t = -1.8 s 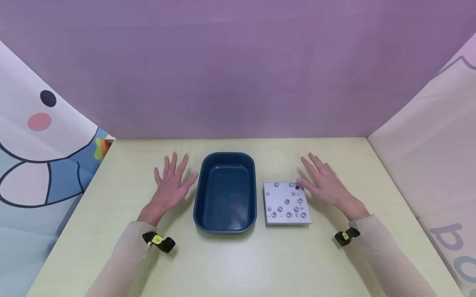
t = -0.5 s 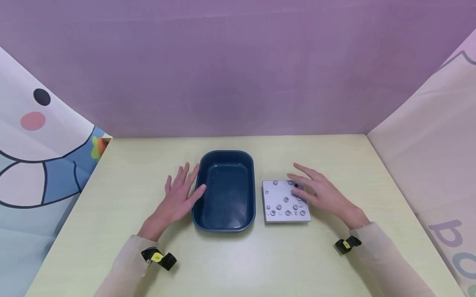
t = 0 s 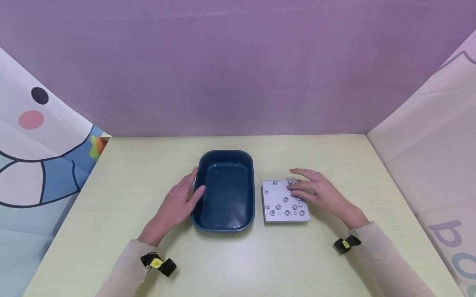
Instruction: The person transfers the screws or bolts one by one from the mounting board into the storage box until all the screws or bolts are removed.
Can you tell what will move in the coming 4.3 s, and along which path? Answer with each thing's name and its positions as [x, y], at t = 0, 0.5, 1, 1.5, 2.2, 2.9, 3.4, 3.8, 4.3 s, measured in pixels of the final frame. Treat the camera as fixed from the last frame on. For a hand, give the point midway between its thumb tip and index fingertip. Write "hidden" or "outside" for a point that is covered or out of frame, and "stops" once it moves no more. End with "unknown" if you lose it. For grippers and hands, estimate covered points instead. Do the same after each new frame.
small silver bolt: hidden hidden hidden hidden hidden [289, 188] [282, 184] [274, 181] [264, 180]
left hand: [199, 178] [198, 179] [197, 179] [197, 180] [197, 179] [197, 179] [197, 179] [197, 182] [196, 188]
right hand: [290, 193] [291, 193] [291, 194] [291, 192] [290, 191] [289, 188] [282, 186] [275, 182] [264, 180]

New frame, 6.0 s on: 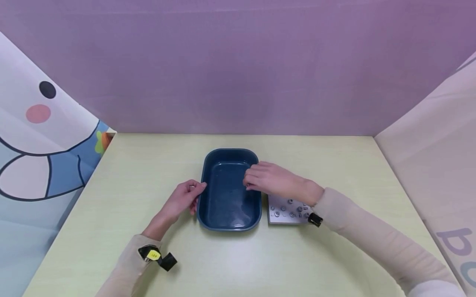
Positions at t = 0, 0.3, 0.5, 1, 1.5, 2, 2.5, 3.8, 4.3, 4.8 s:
small silver bolt: [246, 187] [243, 191] hidden hidden hidden hidden [250, 203] stops
right hand: [244, 188] [243, 192] [241, 193] [241, 196] [240, 199] [239, 201] [239, 199] [249, 193] [255, 190] [259, 189]

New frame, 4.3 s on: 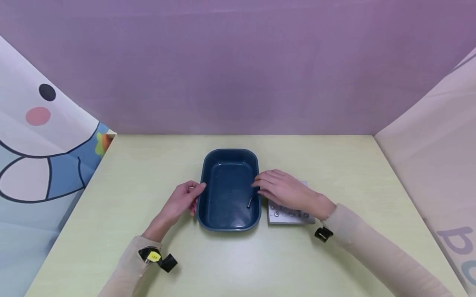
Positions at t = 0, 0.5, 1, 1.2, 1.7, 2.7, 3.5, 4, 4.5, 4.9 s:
right hand: [255, 190] [259, 188] [261, 188] [262, 189] [262, 193] [268, 194] stops

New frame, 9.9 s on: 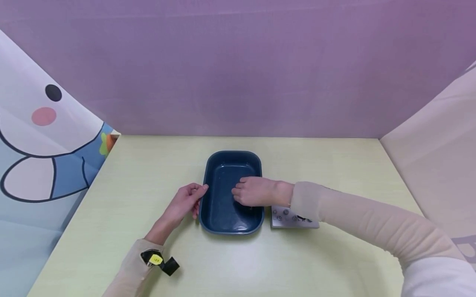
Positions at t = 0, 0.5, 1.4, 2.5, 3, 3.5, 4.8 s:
right hand: [239, 199] [239, 200] [240, 197] [252, 195] [256, 195] [261, 193] [269, 204]

